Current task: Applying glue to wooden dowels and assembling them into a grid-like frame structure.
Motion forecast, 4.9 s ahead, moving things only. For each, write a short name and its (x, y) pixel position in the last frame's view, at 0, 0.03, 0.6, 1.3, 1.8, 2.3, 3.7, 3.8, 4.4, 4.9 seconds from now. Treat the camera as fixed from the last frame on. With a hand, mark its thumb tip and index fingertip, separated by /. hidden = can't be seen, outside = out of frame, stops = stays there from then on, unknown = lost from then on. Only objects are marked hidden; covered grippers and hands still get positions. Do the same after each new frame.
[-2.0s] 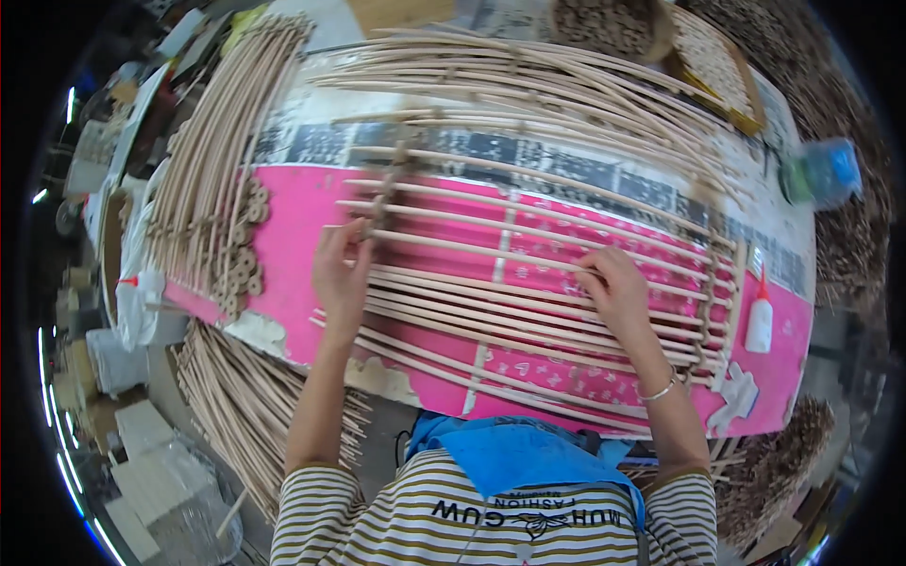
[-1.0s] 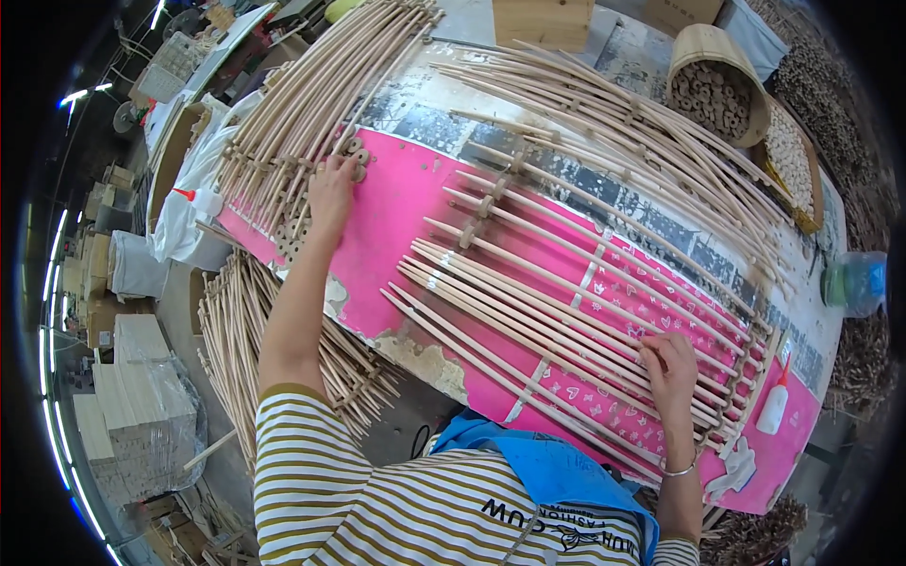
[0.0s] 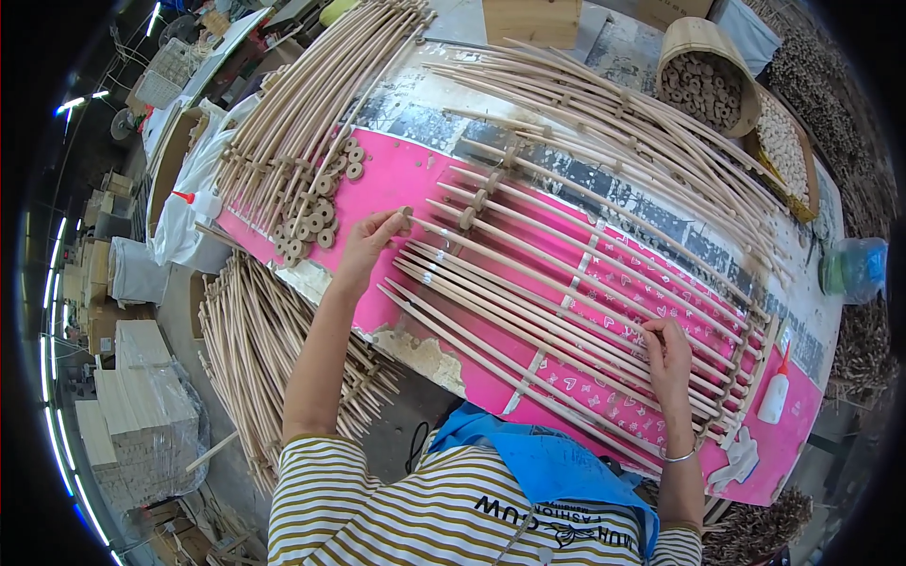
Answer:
long pointed wooden dowel: (578, 296) (578, 296) (579, 298) (595, 308) (584, 300) (584, 299) (588, 289) stops
long pointed wooden dowel: hidden hidden hidden (569, 320) (569, 320) (569, 320) (569, 302) stops
small brown ring: (405, 212) (405, 212) (446, 235) (467, 237) (468, 237) (471, 236) (462, 231) stops
small brown ring: hidden hidden hidden hidden hidden hidden (363, 198) (388, 208) (411, 230) (427, 245)
left hand: (400, 216)/(410, 213) (400, 215)/(410, 214) (442, 232)/(402, 186) (425, 224)/(407, 185) (434, 247)/(444, 218) (445, 249)/(453, 224) (359, 206)/(361, 192) (380, 211)/(389, 200) (400, 226)/(406, 209) (423, 239)/(390, 198)
right hand: (648, 333)/(650, 330) (648, 333)/(650, 330) (644, 337)/(649, 333) (628, 325)/(633, 322) (636, 330)/(642, 327) (636, 329)/(644, 326) (636, 341)/(638, 335) stops

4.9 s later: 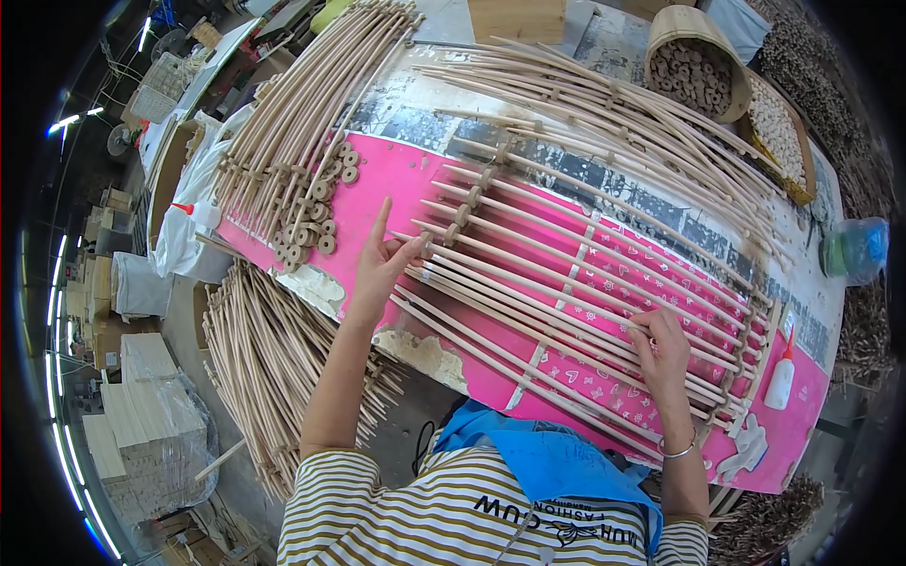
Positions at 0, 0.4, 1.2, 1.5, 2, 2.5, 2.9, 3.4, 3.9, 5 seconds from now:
long pointed wooden dowel: (572, 300) (570, 301) (562, 313) (566, 313) (573, 307) (582, 287) stops
small brown ring: (425, 245) (427, 244) (414, 253) (435, 261) (438, 251) (452, 235) stops
small brown ring: hidden hidden hidden hidden hidden hidden hidden (369, 185) (379, 230) (413, 250)
left hand: (419, 238)/(386, 199) (426, 240)/(390, 199) (410, 270)/(424, 238) (435, 276)/(440, 246) (437, 266)/(445, 227) (330, 217)/(323, 196) (352, 188)/(351, 163) (375, 194)/(371, 181) (378, 237)/(379, 224) (410, 244)/(381, 208)
right hand: (636, 330)/(641, 324) (631, 329)/(638, 327) (614, 335)/(623, 327) (627, 336)/(632, 332) (627, 333)/(632, 326) (657, 293)/(661, 288) (664, 297)/(667, 285) (622, 343)/(627, 338) (616, 355)/(625, 347) (624, 345)/(631, 336)

